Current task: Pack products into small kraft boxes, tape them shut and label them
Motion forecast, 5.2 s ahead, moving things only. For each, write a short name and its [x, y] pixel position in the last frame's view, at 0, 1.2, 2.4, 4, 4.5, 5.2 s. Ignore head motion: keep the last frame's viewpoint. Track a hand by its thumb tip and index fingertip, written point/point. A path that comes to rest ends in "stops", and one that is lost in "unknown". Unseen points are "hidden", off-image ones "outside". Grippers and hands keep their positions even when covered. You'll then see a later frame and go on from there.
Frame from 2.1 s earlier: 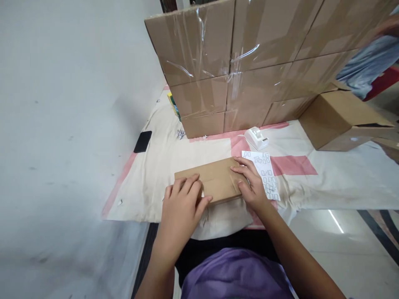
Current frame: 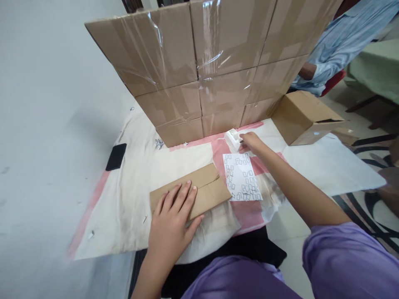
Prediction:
small kraft box: hidden [372, 161] [372, 161] [101, 91] [116, 120] [132, 114]
right hand: [237, 137]/[239, 138] [238, 141]/[246, 144] [239, 147]/[246, 149] [119, 106]/[76, 32] [105, 124]/[97, 112] [114, 157]/[109, 158]

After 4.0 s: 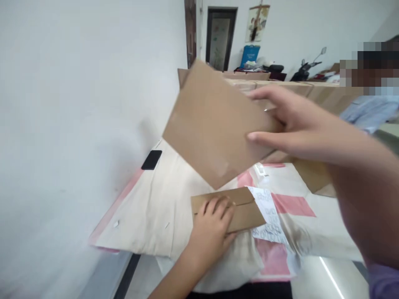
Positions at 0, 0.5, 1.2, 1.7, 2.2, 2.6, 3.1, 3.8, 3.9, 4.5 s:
small kraft box: [228, 211] [213, 212] [231, 213] [240, 215] [231, 212] [228, 208] [222, 206] [225, 204] [224, 203] [220, 197]
small kraft box: [218, 125] [168, 132] [179, 131] stops
piece of clear tape: hidden hidden hidden hidden hidden [229, 212] [222, 199] [224, 201] [224, 201] hidden
left hand: [237, 233]/[235, 205] [235, 224]/[242, 205] [234, 230]/[235, 205] [240, 203]/[240, 192] [236, 223]/[240, 228] [230, 203]/[226, 207] [224, 201]/[219, 198] [223, 200]/[219, 188] [224, 203]/[220, 192] [216, 204]/[218, 192]
right hand: [250, 139]/[241, 107] [160, 134]/[158, 124] [171, 161]/[167, 160] [254, 203]/[255, 201] [240, 200]/[244, 176] [234, 205]/[230, 189] [234, 205]/[230, 189] [234, 204]/[229, 190] [234, 204]/[229, 190] [269, 199]/[264, 193]

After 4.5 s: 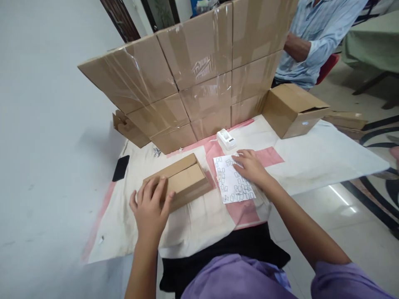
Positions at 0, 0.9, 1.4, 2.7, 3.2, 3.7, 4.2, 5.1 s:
small white label: hidden hidden hidden [242, 162] [226, 197] [218, 207] [222, 186] [208, 194]
left hand: [169, 194]/[167, 182] [242, 190]/[241, 180] [242, 191]/[240, 182] [241, 193]/[238, 193] [230, 201]/[226, 194] [217, 207]/[216, 211] [194, 197]/[188, 183] [164, 186]/[162, 173]
right hand: [236, 163]/[232, 159] [232, 164]/[231, 165] [236, 160]/[233, 162] [245, 159]/[243, 157] [231, 195]/[228, 198] [221, 208]/[218, 210] [221, 188]/[219, 190] [210, 195]/[205, 194]

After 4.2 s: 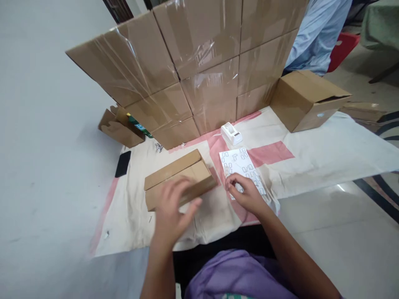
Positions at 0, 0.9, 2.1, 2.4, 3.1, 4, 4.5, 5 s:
small kraft box: [179, 179] [182, 187] [181, 187] [180, 186] [181, 184] hidden hidden hidden
small kraft box: [120, 127] [120, 127] [120, 127] [120, 127] [120, 127] [120, 127] [120, 127] [94, 126]
green canister: [140, 127] [140, 127] [140, 127] [140, 127] [140, 127] [140, 127] [140, 127] [130, 136]
small white label: [228, 184] [213, 191] [210, 180] [208, 177] hidden hidden hidden hidden
left hand: [199, 196]/[193, 181] [168, 183]/[165, 169] [167, 184]/[164, 171] [167, 183]/[165, 170] [166, 183]/[164, 170] [157, 187]/[161, 188] [141, 185]/[145, 181] [119, 136]/[102, 124]
right hand: [228, 186]/[225, 188] [215, 193]/[210, 192] [213, 184]/[212, 182] [211, 179]/[210, 175] [212, 188]/[214, 165] unknown

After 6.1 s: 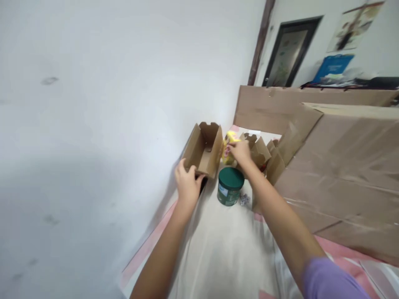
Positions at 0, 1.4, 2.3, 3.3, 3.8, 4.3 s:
small kraft box: [203, 150] outside hidden hidden hidden hidden
left hand: [204, 176]/[200, 174] outside unknown

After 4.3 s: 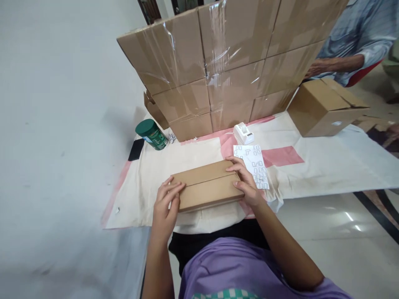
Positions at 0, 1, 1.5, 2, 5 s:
small kraft box: [207, 185] [204, 187] [206, 185] [207, 183] [187, 175]
left hand: [177, 194]/[184, 183] [219, 200]/[213, 176] [218, 199]/[212, 175] [215, 194]/[210, 174] [196, 186]/[193, 165]
right hand: [233, 182]/[227, 171] [237, 179]/[227, 178] [236, 218]/[230, 212] [181, 231]/[173, 228] unknown

